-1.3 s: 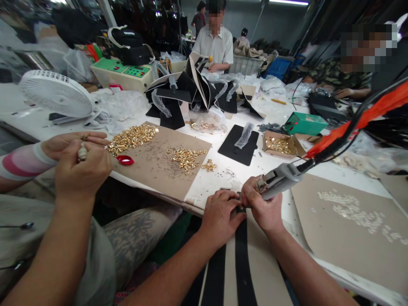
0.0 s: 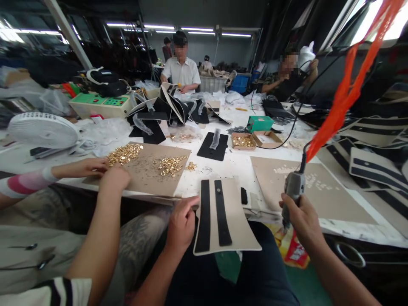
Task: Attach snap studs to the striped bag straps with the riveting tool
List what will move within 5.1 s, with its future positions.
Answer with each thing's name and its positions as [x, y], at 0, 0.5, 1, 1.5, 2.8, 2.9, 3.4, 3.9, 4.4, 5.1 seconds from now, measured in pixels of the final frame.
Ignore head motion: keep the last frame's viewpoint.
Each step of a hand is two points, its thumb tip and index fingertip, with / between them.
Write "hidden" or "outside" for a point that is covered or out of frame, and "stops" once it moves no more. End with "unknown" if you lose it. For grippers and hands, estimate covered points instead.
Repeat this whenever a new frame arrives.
beige bag panel with black stripes and black backing: [223, 217] [224, 196] [221, 184] [231, 215] [251, 228] stops
grey electric driver tool on orange cord: [291, 196] [284, 199] [338, 217] [306, 205] [382, 228] [380, 232] [348, 201] [358, 210] [350, 216] [345, 207]
left hand: [190, 208]/[202, 200] [212, 201]/[213, 195] [209, 184]/[200, 166] [210, 205]/[204, 188] [247, 219]/[246, 210] [248, 219]/[245, 210] [256, 230]/[247, 220] [255, 231]/[244, 222] stops
right hand: [282, 194]/[285, 200] [292, 202]/[292, 197] [301, 223]/[298, 213] [292, 201]/[307, 184] [306, 210]/[308, 222] [294, 214]/[298, 226] [318, 191]/[316, 206] [315, 201]/[309, 213] [294, 209]/[295, 222] [311, 196]/[306, 212]

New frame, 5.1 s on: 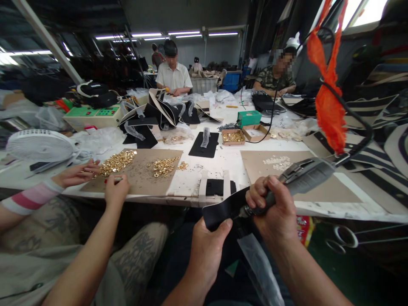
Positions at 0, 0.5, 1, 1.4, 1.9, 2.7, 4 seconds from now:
beige bag panel with black stripes and black backing: [229, 217] [231, 217] [229, 221] [227, 215] [228, 214] [224, 210] [225, 212]
grey electric driver tool on orange cord: [295, 183] [296, 185] [290, 185] [300, 185] [281, 186] [300, 197] [300, 197]
left hand: [233, 219]/[227, 213] [231, 218]/[227, 214] [231, 222]/[225, 212] [227, 216]/[223, 209] [229, 214]/[222, 207] [228, 215]/[225, 210] [221, 210]/[214, 200]
right hand: [270, 178]/[270, 193] [269, 182]/[269, 196] [267, 180]/[268, 192] [287, 172]/[283, 183] [278, 195]/[281, 187] [238, 216]/[233, 219] [261, 203]/[260, 214]

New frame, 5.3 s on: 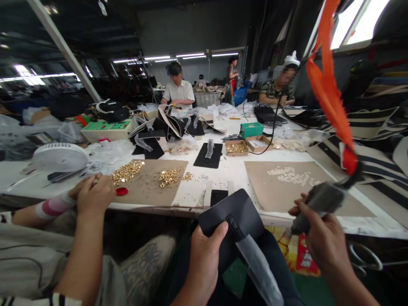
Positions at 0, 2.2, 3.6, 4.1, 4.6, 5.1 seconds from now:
beige bag panel with black stripes and black backing: [231, 223] [251, 241] [235, 264] [241, 275] hidden hidden
grey electric driver tool on orange cord: hidden [298, 204] [303, 211] stops
left hand: [226, 223]/[221, 213] [248, 250]/[244, 257] [141, 181]/[157, 194] outside unknown

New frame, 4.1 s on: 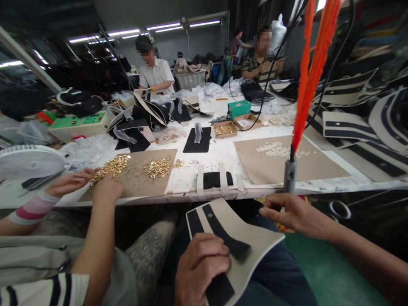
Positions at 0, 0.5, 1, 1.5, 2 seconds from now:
beige bag panel with black stripes and black backing: [229, 242] hidden hidden hidden [199, 210]
right hand: [261, 212]/[271, 219] [235, 203]/[238, 207] [186, 168]/[185, 167] [180, 163]/[179, 164] [202, 174]/[202, 178]

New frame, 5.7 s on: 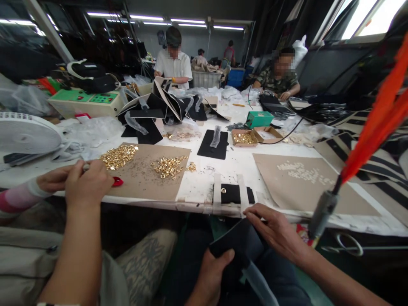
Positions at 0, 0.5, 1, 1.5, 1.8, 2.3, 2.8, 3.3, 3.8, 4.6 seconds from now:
beige bag panel with black stripes and black backing: [239, 248] [261, 256] [275, 279] [239, 248] [233, 230] [232, 222] [230, 218] [230, 215] [231, 216] [229, 208]
left hand: [208, 217]/[202, 215] [273, 276]/[259, 241] [265, 240]/[245, 211] [234, 221]/[228, 216] [224, 195]/[222, 193] [220, 190]/[220, 186] [220, 189]/[221, 184] [219, 187]/[220, 183] [224, 208]/[223, 204] [219, 186]/[220, 183]
right hand: [250, 216]/[245, 222] [264, 284]/[255, 240] [283, 239]/[263, 230] [240, 215]/[236, 213] [231, 189]/[229, 188] [229, 186]/[228, 187] [228, 186]/[227, 185] [229, 184]/[228, 186] [234, 204]/[234, 212] [228, 183]/[227, 186]

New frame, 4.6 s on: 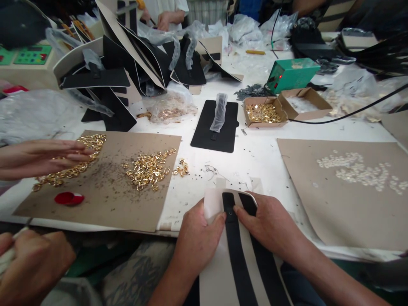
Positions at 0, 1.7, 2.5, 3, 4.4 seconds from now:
beige bag panel with black stripes and black backing: [241, 259] [245, 236] [242, 249] [243, 279] [245, 292]
left hand: [223, 213]/[225, 202] [231, 218]/[226, 207] [228, 219]/[227, 210] [233, 230]/[230, 220] [234, 229]/[230, 217]
right hand: [238, 205]/[236, 206] [337, 171]/[342, 168] [320, 176]/[324, 176] unknown

